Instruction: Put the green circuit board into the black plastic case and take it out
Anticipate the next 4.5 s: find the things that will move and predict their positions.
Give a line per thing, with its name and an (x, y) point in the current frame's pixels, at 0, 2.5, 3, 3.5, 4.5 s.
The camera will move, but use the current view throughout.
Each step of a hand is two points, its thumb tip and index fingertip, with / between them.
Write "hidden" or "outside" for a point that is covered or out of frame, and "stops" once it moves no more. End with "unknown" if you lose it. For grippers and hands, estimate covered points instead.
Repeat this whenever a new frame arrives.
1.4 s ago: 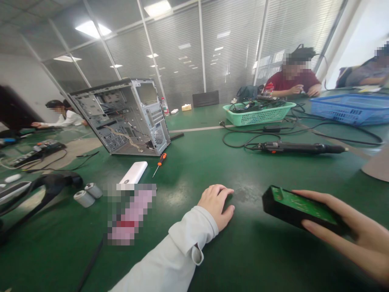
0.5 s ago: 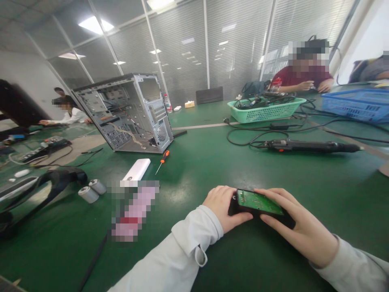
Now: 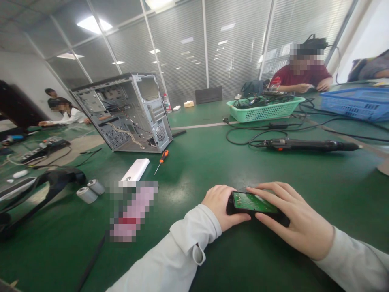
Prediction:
black plastic case: (254, 208) (245, 197) (245, 197) (245, 187) (229, 186)
green circuit board: (254, 202) hidden outside stops
left hand: (252, 221)/(240, 197) (236, 207)/(232, 192) (236, 207)/(232, 192) (233, 193)/(232, 179) (211, 168)/(215, 189)

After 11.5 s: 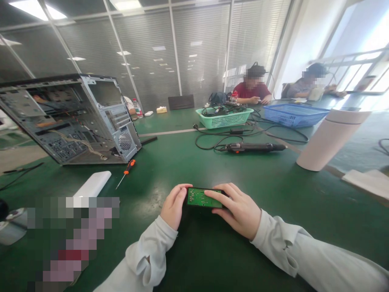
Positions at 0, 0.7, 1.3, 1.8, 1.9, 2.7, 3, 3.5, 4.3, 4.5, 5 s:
black plastic case: (205, 200) (209, 198) (209, 200) (210, 201) (209, 200) (209, 199) (207, 200) (207, 203) (198, 204) (194, 205) (208, 204)
green circuit board: (204, 198) (210, 188) hidden hidden hidden (207, 188) (209, 195) (208, 197) (203, 196) (200, 196) (213, 180)
left hand: (184, 188)/(192, 188) (200, 208)/(194, 181) (200, 200)/(199, 194) (195, 198)/(197, 212) (195, 197)/(197, 212) (204, 202)/(197, 185) (200, 210)/(198, 190) (200, 212)/(197, 193) stops
right hand: (214, 205)/(207, 194) (220, 199)/(216, 190) (225, 206)/(215, 200) (221, 184)/(227, 216) (223, 184)/(225, 215) (221, 206)/(212, 190) (220, 203)/(214, 184) (216, 200)/(211, 183) (197, 202)/(195, 194) (198, 199)/(196, 193) (214, 164)/(206, 166)

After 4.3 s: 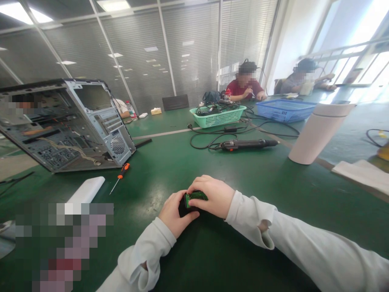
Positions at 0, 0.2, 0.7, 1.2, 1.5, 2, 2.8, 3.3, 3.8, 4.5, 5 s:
black plastic case: (193, 204) (189, 206) (203, 204) (194, 205) (191, 205) (194, 204) (203, 201) (202, 201) (202, 200) (197, 189) (199, 191)
green circuit board: (196, 197) (192, 198) (203, 180) (203, 184) (203, 184) (214, 182) hidden hidden (376, 204) stops
left hand: (196, 212)/(193, 194) (196, 212)/(192, 194) (194, 213)/(193, 195) (195, 213)/(193, 194) (195, 213)/(193, 195) (195, 213)/(194, 194) (194, 213)/(193, 195) (194, 213)/(193, 195) (194, 211)/(194, 194) (184, 197)/(177, 178) (173, 189)/(180, 180)
right hand: (191, 203)/(189, 195) (192, 200)/(190, 194) (206, 163)/(199, 166) (204, 169)/(194, 172) (202, 171)/(188, 177) (205, 174)/(186, 178) unknown

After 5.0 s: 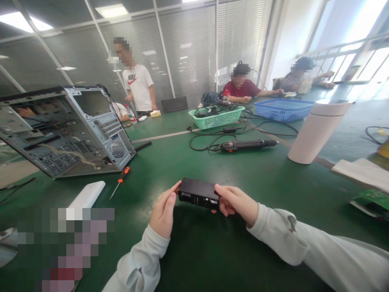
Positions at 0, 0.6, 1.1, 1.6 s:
black plastic case: (199, 194) (205, 191) (202, 196) (206, 202)
left hand: (173, 192)/(180, 183) (178, 198)/(182, 182) (188, 206)/(183, 182) (192, 211)/(190, 186)
right hand: (209, 182)/(210, 201) (215, 178)/(212, 200) (217, 203)/(210, 187) (210, 210)/(208, 193)

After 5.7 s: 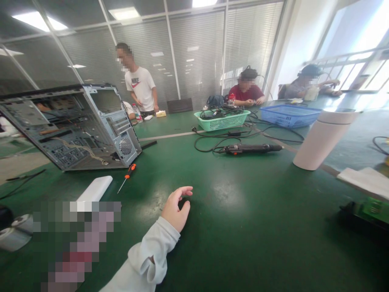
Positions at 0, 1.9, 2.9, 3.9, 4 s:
black plastic case: (363, 223) (310, 204) (209, 202) (214, 209) (210, 205)
green circuit board: (374, 211) (311, 194) (209, 199) hidden hidden
left hand: (186, 203)/(192, 189) (186, 202)/(191, 188) (196, 201)/(196, 188) (199, 201)/(199, 207) (193, 195)/(194, 210)

